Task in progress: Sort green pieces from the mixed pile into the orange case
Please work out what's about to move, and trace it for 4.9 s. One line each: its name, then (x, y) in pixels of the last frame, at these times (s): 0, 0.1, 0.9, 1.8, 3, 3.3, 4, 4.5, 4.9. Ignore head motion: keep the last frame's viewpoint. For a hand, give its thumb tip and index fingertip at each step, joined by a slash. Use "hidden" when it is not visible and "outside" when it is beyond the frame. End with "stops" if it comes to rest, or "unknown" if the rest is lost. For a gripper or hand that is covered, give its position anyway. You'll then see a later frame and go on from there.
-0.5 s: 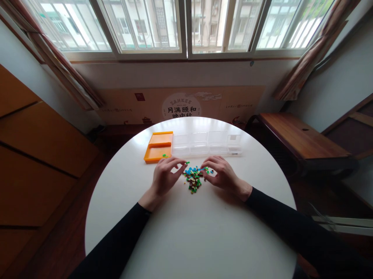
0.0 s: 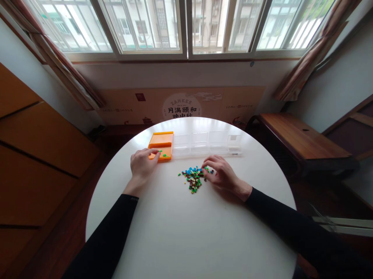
small green piece: hidden hidden hidden hidden (198, 173) (196, 173) (194, 170) (156, 151) (157, 155)
left hand: (158, 153)/(158, 153) (158, 154)/(158, 154) (189, 179)/(191, 176) (195, 187)/(194, 184) (196, 178)/(195, 175) (195, 176)/(195, 174) (190, 171)/(191, 169) (153, 153)/(152, 153) (155, 153)/(153, 152)
right hand: (205, 170)/(203, 171) (205, 170)/(203, 171) (209, 175)/(205, 176) (200, 182)/(200, 183) (200, 174)/(201, 174) (199, 177)/(199, 173) (201, 174)/(201, 173) (201, 174)/(201, 174) (206, 171)/(202, 172)

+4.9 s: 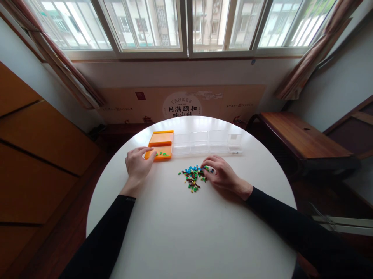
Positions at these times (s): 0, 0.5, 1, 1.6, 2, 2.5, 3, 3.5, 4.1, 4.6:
small green piece: hidden hidden hidden hidden hidden (202, 169) (197, 171) (197, 172) (194, 171) (174, 160)
left hand: (154, 152)/(153, 150) (190, 179)/(191, 176) (187, 178)/(190, 177) (187, 178)/(189, 177) (187, 177)/(189, 176) (192, 173)/(192, 172) (195, 175)/(198, 173) (195, 175)/(197, 176) (194, 175)/(195, 174) (174, 159)/(174, 159)
right hand: (205, 170)/(202, 171) (210, 174)/(207, 174) (212, 169)/(208, 168) (209, 166)/(208, 168) (211, 164)/(208, 165) (203, 170)/(203, 170) (200, 173)/(203, 174) (199, 173)/(202, 175) (201, 173)/(203, 174) (203, 171)/(204, 173)

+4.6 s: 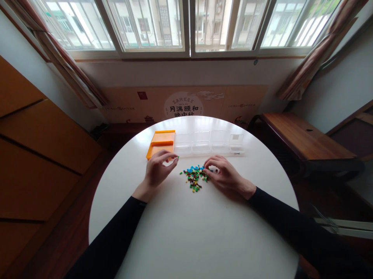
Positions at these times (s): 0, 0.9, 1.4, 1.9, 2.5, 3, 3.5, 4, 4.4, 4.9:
small green piece: (177, 159) (165, 150) stops
small green piece: hidden hidden hidden hidden hidden (203, 165) (201, 166) (199, 168) (199, 169) (162, 149)
left hand: (176, 159)/(177, 158) (155, 150)/(154, 152) (184, 169)/(186, 167) (184, 171)/(187, 171) (185, 171)/(187, 170) (201, 172)/(197, 170) (199, 170)/(199, 169) (197, 171)/(198, 170) (197, 172)/(198, 170) (161, 152)/(161, 151)
right hand: (205, 170)/(207, 173) (207, 168)/(207, 171) (214, 167)/(210, 166) (210, 170)/(210, 171) (209, 165)/(209, 168) (204, 164)/(205, 167) (203, 166)/(204, 170) (202, 171)/(202, 170) (201, 172)/(201, 171) (204, 169)/(203, 171)

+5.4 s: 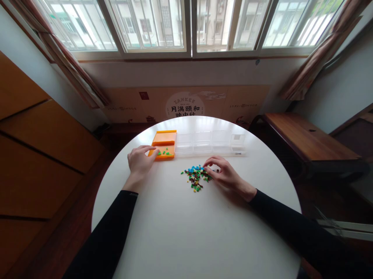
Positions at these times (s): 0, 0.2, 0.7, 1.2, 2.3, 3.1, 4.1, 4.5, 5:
left hand: (157, 150)/(155, 150) (164, 151)/(163, 152) (189, 172)/(191, 170) (191, 175)/(196, 172) (193, 175)/(197, 172) (197, 171)/(197, 171) stops

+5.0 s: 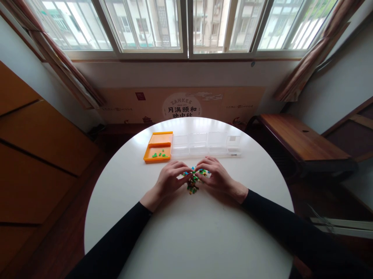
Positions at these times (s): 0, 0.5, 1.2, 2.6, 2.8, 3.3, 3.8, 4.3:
small green piece: (194, 172) (193, 173) (157, 153) (157, 156) stops
small green piece: hidden hidden hidden hidden hidden (200, 169) (196, 172) (191, 172)
left hand: (192, 174)/(192, 174) (191, 174)/(192, 173) (155, 153)/(154, 153) (184, 173)/(187, 171) (184, 173)/(186, 171) (187, 174)/(188, 172) (197, 176)/(196, 174) (193, 174)/(193, 172)
right hand: (196, 174)/(196, 174) (196, 175)/(196, 174) (198, 173)/(197, 174) (204, 173)/(202, 172) (202, 173)/(202, 174) (200, 171)/(200, 173) stops

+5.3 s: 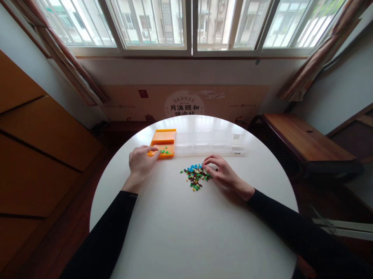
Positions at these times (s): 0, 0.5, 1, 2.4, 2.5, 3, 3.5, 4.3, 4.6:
small green piece: hidden hidden (207, 163) (196, 166) (195, 166) (166, 150) (163, 151) stops
left hand: (159, 151)/(157, 151) (189, 171)/(191, 166) (192, 172)/(194, 168) (196, 168)/(196, 167) (195, 167)/(194, 167) (165, 152)/(165, 151) (162, 151)/(161, 150) (184, 166)/(185, 166) (185, 166)/(185, 166)
right hand: (205, 167)/(204, 169) (212, 165)/(208, 163) (208, 163)/(206, 165) (203, 166)/(202, 169) (204, 166)/(202, 168) (205, 166)/(204, 169) (206, 166)/(204, 169) (208, 175)/(207, 176) (208, 175)/(207, 176)

